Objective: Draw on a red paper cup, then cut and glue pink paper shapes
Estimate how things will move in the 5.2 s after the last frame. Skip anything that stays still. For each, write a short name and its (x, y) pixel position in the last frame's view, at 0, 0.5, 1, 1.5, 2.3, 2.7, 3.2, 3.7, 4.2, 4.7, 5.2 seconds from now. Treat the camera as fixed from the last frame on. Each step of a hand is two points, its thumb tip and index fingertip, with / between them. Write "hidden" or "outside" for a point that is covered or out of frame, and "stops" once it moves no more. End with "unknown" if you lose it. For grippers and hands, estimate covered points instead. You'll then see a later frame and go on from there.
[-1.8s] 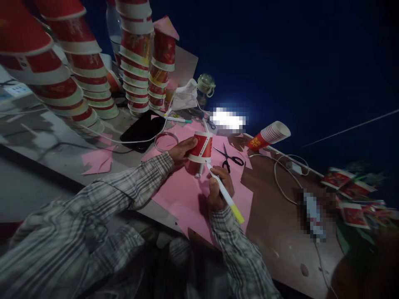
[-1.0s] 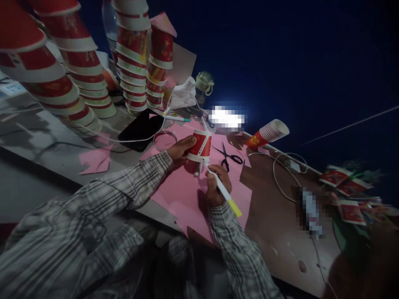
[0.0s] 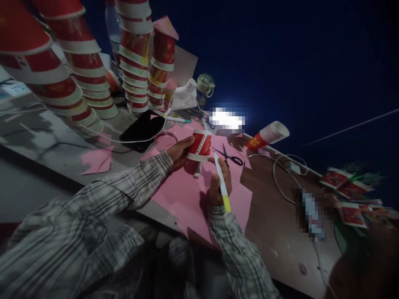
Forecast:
left hand: (195, 134)/(204, 139) (199, 139)/(204, 145) (201, 141)/(203, 142) (202, 142)/(204, 141) stops
right hand: (214, 174)/(220, 159) (211, 179)/(214, 162) (213, 176)/(209, 165) (214, 174)/(210, 164) (212, 173)/(208, 164) (214, 175)/(212, 164) (212, 176)/(208, 168) (209, 177)/(207, 170) (209, 175)/(205, 168) (211, 174)/(207, 169) (215, 173)/(210, 168)

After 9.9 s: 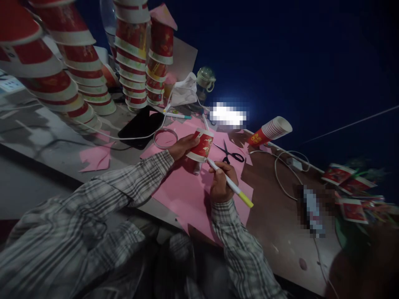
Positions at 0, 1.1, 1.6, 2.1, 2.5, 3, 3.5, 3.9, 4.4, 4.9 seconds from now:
left hand: (202, 138)/(206, 140) (202, 139)/(206, 140) (201, 138)/(206, 142) (201, 136)/(205, 138) (199, 135)/(204, 138) (200, 136)/(205, 138) (200, 136)/(205, 138) (200, 136)/(205, 138) (199, 135)/(204, 137) (197, 129)/(205, 137)
right hand: (219, 169)/(214, 164) (223, 168)/(217, 163) (221, 169)/(217, 163) (220, 169)/(215, 163) (218, 170)/(214, 165) (221, 171)/(216, 164) (217, 171)/(213, 165) (218, 171)/(214, 165) (225, 169)/(224, 159) (221, 169)/(220, 156)

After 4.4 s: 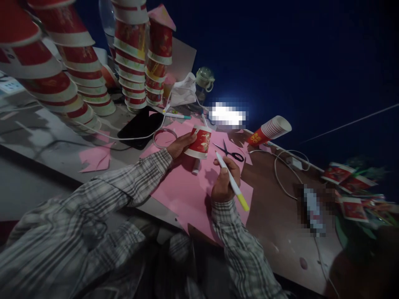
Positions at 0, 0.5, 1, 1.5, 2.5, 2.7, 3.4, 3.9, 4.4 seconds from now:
right hand: (224, 169)/(223, 159) (221, 169)/(219, 156) (218, 170)/(216, 161) (216, 170)/(211, 163) (214, 171)/(209, 164) (217, 171)/(212, 163) (218, 170)/(212, 164) (221, 169)/(215, 163) unknown

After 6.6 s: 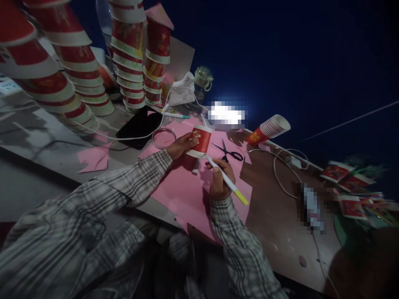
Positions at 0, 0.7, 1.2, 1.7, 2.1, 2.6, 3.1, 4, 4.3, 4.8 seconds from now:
right hand: (216, 168)/(213, 161) (218, 169)/(214, 162) (220, 166)/(217, 159) (215, 168)/(212, 161) (217, 169)/(213, 162) (217, 170)/(212, 164) (216, 170)/(213, 163) (217, 168)/(213, 162) (219, 166)/(221, 156) (214, 169)/(216, 155)

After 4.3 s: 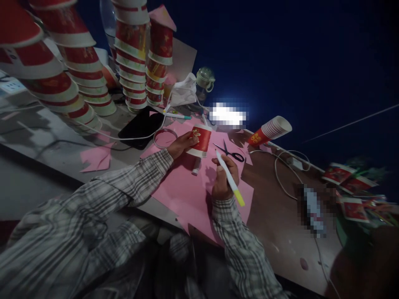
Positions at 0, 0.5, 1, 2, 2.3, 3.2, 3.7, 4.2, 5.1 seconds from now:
white marker with yellow end: (230, 178) (226, 179) (223, 184) (223, 182) (224, 182) (222, 182) (229, 182) (227, 182) (230, 184)
right hand: (220, 167)/(222, 156) (215, 169)/(217, 156) (209, 172)/(206, 163) (211, 169)/(208, 160) (212, 169)/(209, 160) (209, 170)/(206, 162) (217, 169)/(215, 160) stops

